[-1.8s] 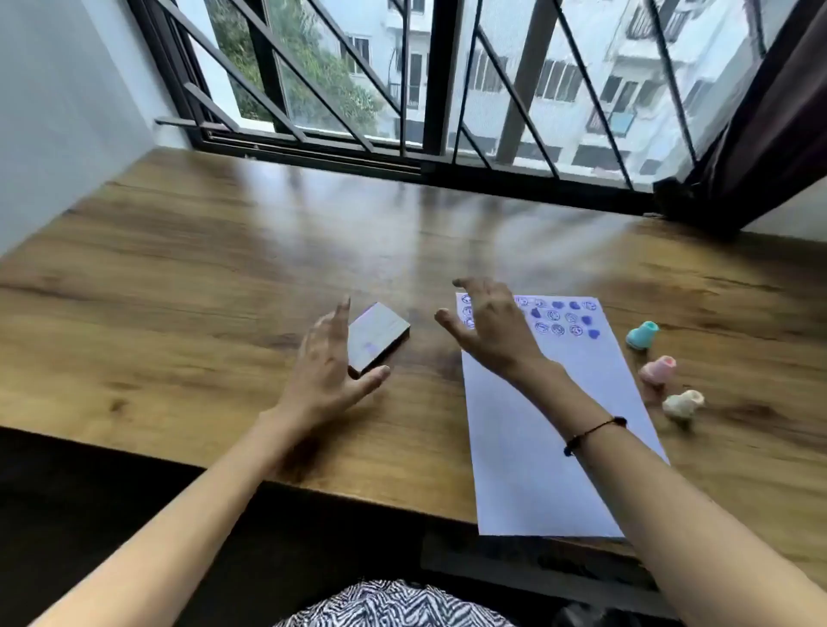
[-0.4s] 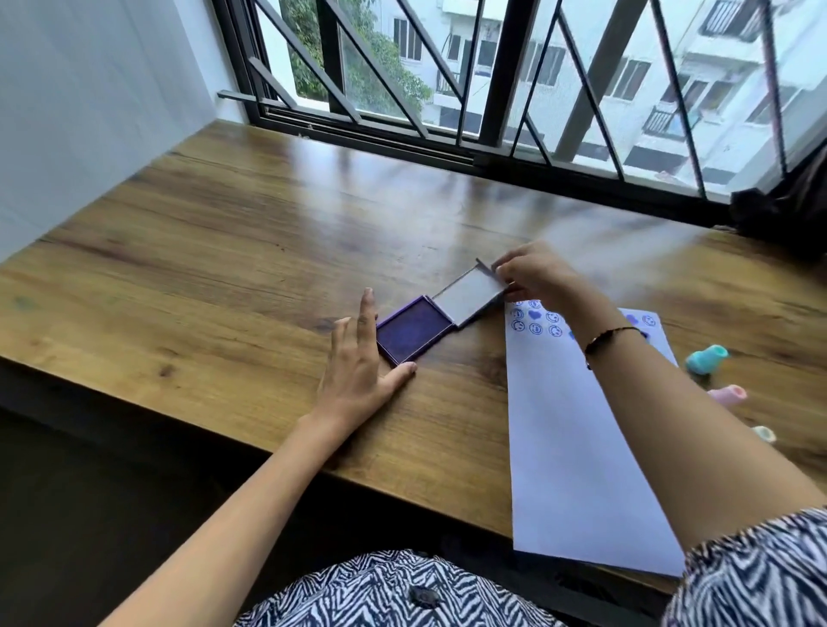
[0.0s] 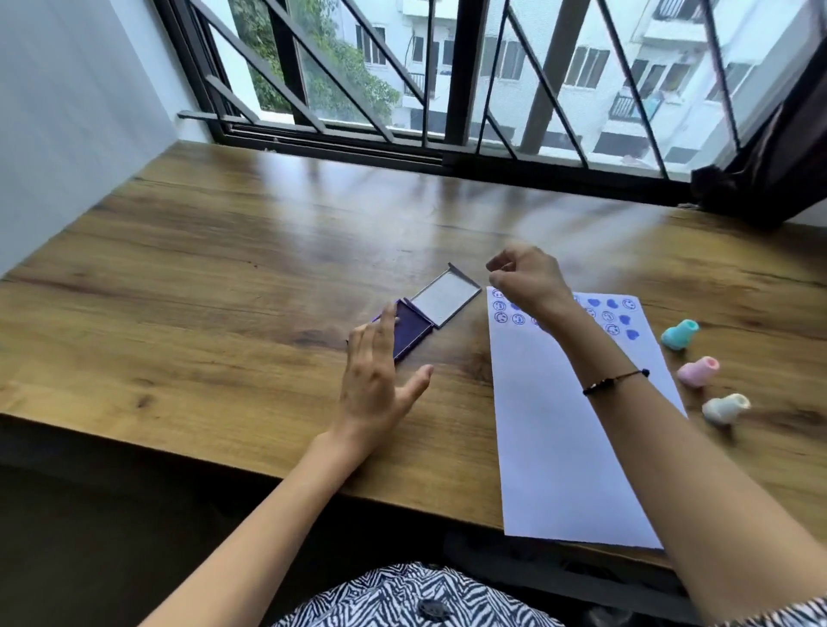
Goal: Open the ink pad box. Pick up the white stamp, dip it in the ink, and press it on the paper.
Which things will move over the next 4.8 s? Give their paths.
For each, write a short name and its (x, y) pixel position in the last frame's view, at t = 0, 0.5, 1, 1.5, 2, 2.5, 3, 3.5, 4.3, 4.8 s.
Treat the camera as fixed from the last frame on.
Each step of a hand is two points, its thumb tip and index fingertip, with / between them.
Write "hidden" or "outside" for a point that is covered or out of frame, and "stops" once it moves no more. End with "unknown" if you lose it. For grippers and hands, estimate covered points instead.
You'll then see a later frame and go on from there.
white stamp: (725, 408) (725, 408) (714, 385) (540, 339) (398, 330) (385, 334) (378, 337) (515, 309) hidden hidden
white stamp cap: hidden hidden (697, 389) (530, 339) (388, 331) (353, 338) (352, 339) (496, 356) (513, 369) (513, 368)
left hand: (430, 364)/(388, 302) (653, 409)/(642, 334) (675, 390)/(674, 360) (536, 341)/(540, 338) (391, 338)/(391, 328) (357, 338)/(357, 333) (357, 338)/(357, 333) (498, 365)/(503, 350) (515, 372)/(511, 361) (519, 371)/(512, 361)
right hand: (503, 276)/(488, 265) (745, 367)/(748, 363) (700, 385)/(701, 389) (541, 326)/(546, 345) (406, 320)/(397, 324) (393, 327)/(390, 328) (385, 334)/(380, 332) (507, 310)/(510, 301) (505, 321)/(499, 317) (503, 320)/(492, 323)

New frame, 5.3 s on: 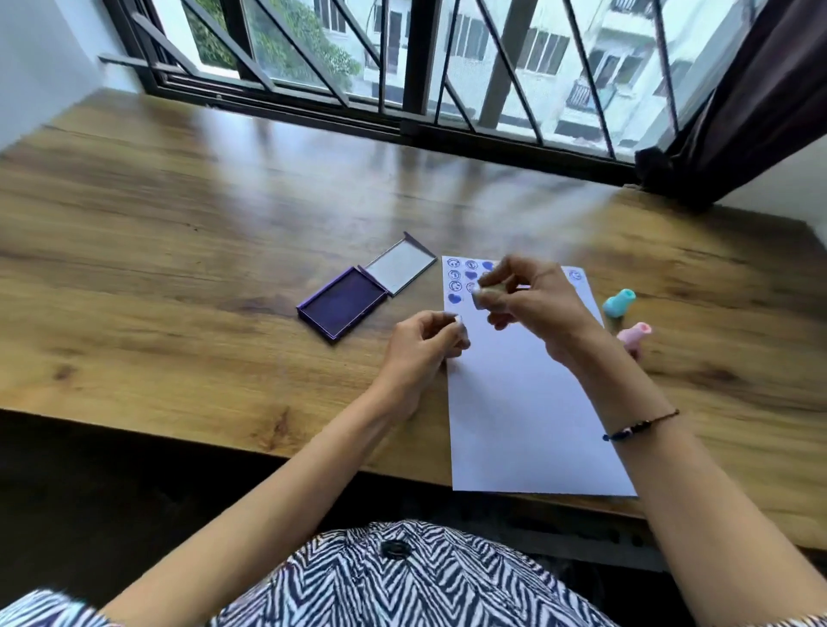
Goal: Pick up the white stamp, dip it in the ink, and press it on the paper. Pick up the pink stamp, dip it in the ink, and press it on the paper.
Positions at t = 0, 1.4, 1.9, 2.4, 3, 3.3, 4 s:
white stamp: (482, 292) (654, 348) (664, 373) stops
pink stamp: (633, 336) (633, 336) (633, 336) (550, 303) (352, 281) (343, 302) (380, 273)
pink stamp cap: hidden hidden hidden (542, 306) (349, 331) (339, 338) (395, 323)
left hand: (464, 322)/(467, 322) (580, 337)/(590, 338) (585, 338)/(596, 337) (533, 307)/(530, 298) (342, 319)/(353, 329) (336, 330)/(347, 335) (396, 314)/(405, 324)
right hand: (474, 295)/(484, 289) (667, 337)/(660, 339) (649, 342)/(675, 335) (540, 298)/(547, 296) (346, 272)/(340, 278) (345, 291)/(339, 293) (378, 269)/(365, 266)

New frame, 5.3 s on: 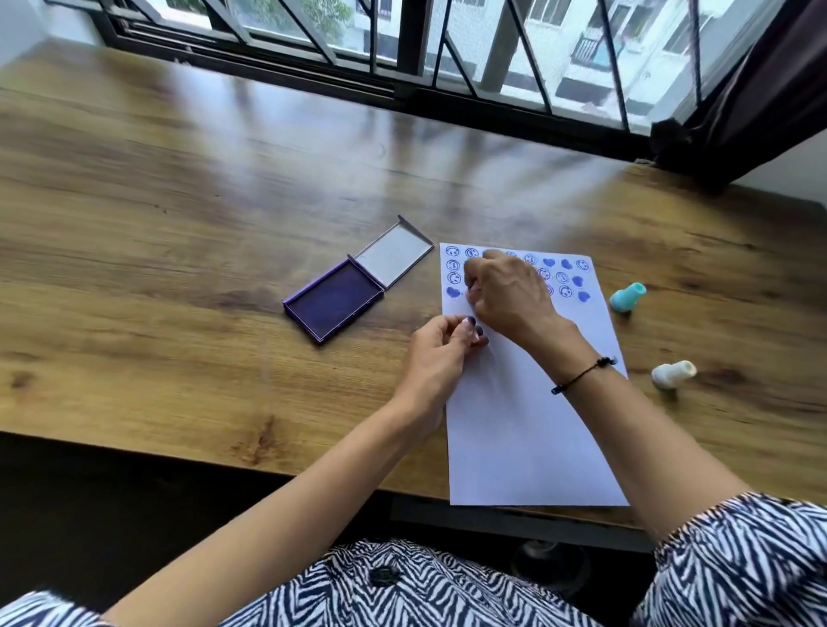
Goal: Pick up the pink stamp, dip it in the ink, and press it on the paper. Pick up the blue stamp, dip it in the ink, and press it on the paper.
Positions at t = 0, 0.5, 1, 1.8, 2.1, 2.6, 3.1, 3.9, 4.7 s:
pink stamp: (473, 295) (492, 283) (504, 301) (550, 327) (551, 329) (573, 321) (610, 328) (657, 336) (657, 336)
blue stamp: (627, 297) (627, 297) (627, 297) (627, 297) (627, 297) (627, 297) (627, 297) (475, 279) (335, 295)
pink stamp cap: (472, 327) (473, 328) (477, 320) (539, 327) (544, 328) (570, 324) hidden hidden hidden
blue stamp cap: hidden hidden hidden hidden hidden hidden hidden (465, 283) (320, 340)
left hand: (474, 319)/(483, 331) (475, 319)/(486, 331) (478, 313)/(487, 322) (537, 323)/(543, 336) (540, 326)/(556, 324) (564, 316)/(574, 328) (582, 317)/(598, 327) (472, 283)/(481, 286) (313, 332)/(328, 338)
right hand: (482, 282)/(474, 283) (496, 279)/(487, 277) (493, 298)/(500, 293) (548, 323)/(562, 321) (548, 324)/(558, 325) (582, 321)/(581, 315) (666, 327)/(664, 322) (473, 285)/(467, 276) (338, 303)/(328, 301)

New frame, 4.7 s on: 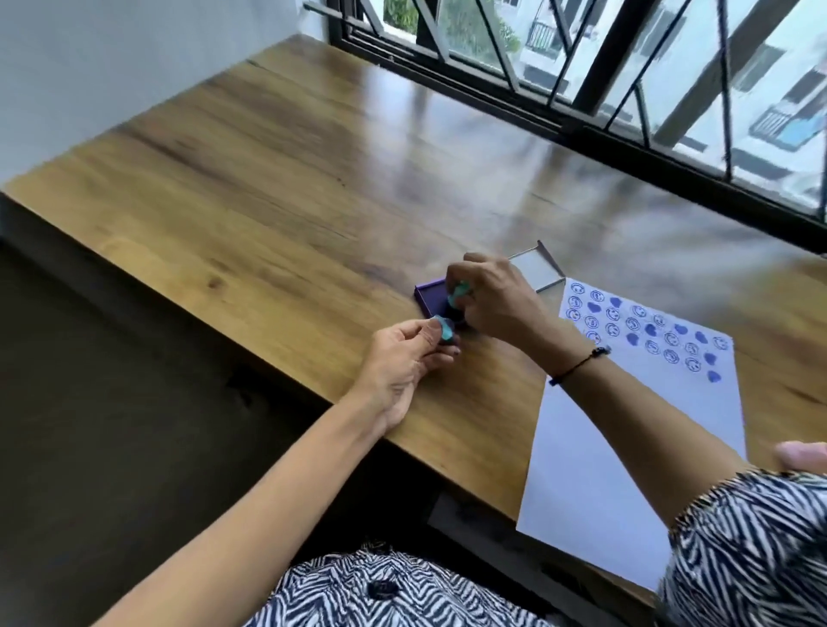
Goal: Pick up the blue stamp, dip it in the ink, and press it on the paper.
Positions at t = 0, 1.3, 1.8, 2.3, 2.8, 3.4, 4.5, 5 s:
blue stamp: (459, 295) (617, 339) (654, 338) (668, 371) (653, 354) (453, 297) (456, 286) (458, 283)
blue stamp cap: (445, 328) (600, 348) (602, 351) (602, 351) (595, 339) (442, 336) stops
left hand: (440, 319)/(452, 328) (606, 354)/(606, 354) (611, 360)/(604, 352) (611, 360)/(603, 351) (599, 347)/(606, 343) (433, 328)/(449, 326) stops
right hand: (464, 302)/(456, 297) (630, 336)/(619, 330) (651, 342)/(644, 332) (659, 369)/(671, 363) (649, 352)/(656, 346) (458, 299)/(449, 296) (463, 289)/(445, 284) (465, 286)/(448, 284)

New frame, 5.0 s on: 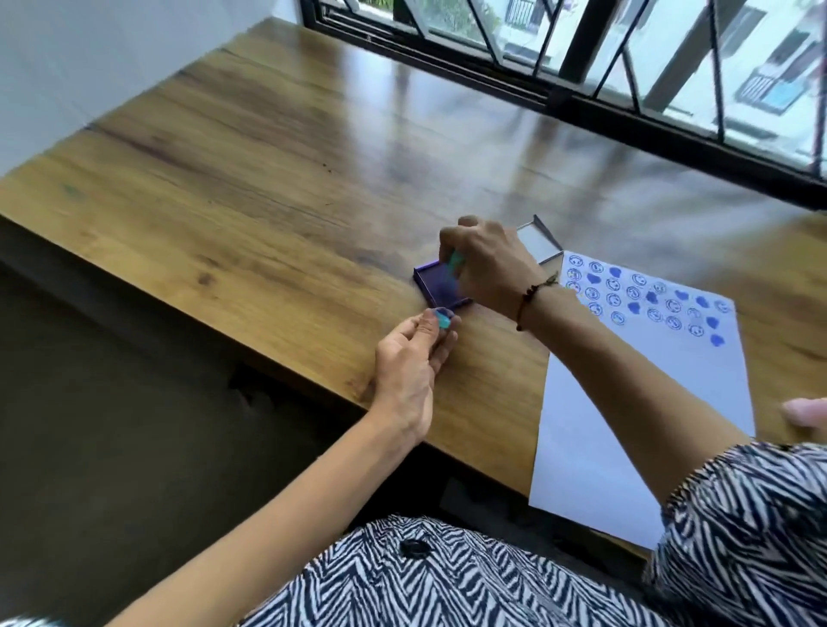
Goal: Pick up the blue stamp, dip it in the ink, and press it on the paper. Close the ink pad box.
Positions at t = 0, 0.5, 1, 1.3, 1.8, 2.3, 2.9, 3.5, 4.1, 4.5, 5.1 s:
purple ink pad box base: (442, 284) (442, 284) (442, 284) (442, 284) (442, 284) (442, 284) (442, 284) (442, 284) (442, 284) (442, 284) (491, 287)
grey ink pad box lid: (538, 242) (538, 242) (538, 242) (538, 242) (538, 242) (538, 242) (538, 242) (538, 242) (538, 242) (538, 242) (523, 251)
blue stamp: (455, 262) (452, 276) (683, 315) (658, 318) (650, 321) (658, 320) (715, 324) (713, 347) (776, 360) (795, 371) (800, 375)
blue stamp cap: (443, 318) (445, 318) (650, 313) (620, 313) (615, 312) (618, 314) (647, 318) (679, 343) (743, 356) hidden hidden
left hand: (435, 309)/(450, 308) (437, 311)/(452, 310) (655, 319)/(658, 332) (639, 314)/(639, 325) (632, 311)/(635, 318) (628, 316)/(625, 317) (644, 324)/(647, 321) (673, 333)/(681, 355) (724, 350)/(734, 370) (728, 314)/(751, 349) (481, 245)/(508, 263)
right hand: (463, 265)/(445, 265) (457, 270)/(441, 268) (668, 317)/(670, 303) (661, 319)/(650, 306) (656, 318)/(643, 308) (663, 319)/(647, 312) (686, 318)/(703, 313) (691, 345)/(692, 333) (759, 354)/(752, 346) (820, 363)/(801, 358) (514, 241)/(547, 219)

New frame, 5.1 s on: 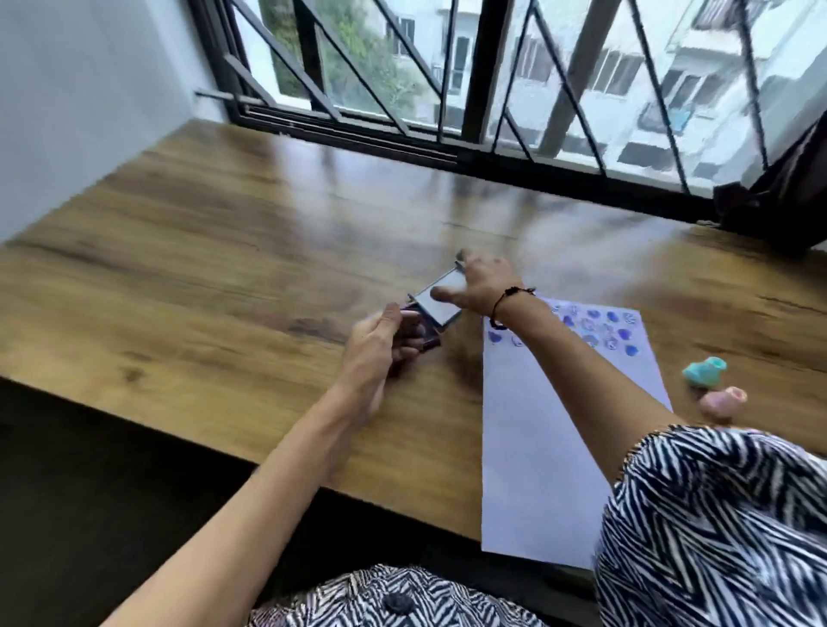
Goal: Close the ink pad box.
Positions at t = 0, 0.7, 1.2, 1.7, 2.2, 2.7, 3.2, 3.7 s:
purple ink pad box base: (421, 335) (387, 343) (386, 345) (385, 351) (343, 359) (363, 342) stops
grey ink pad box lid: (441, 299) (438, 298) (415, 301) (383, 289) (376, 330) (371, 344) stops
left hand: (395, 301)/(422, 314) (369, 301)/(382, 302) (407, 346)/(393, 254) (371, 340)/(335, 261) (383, 384)/(304, 276) (358, 372)/(304, 298) (349, 376)/(308, 302) (345, 381)/(306, 303)
right hand: (431, 290)/(461, 265) (404, 283)/(431, 259) (428, 251)/(381, 270) (371, 309)/(416, 274) (347, 353)/(413, 299) (348, 361)/(406, 324) (348, 360)/(404, 324) (339, 358)/(399, 313)

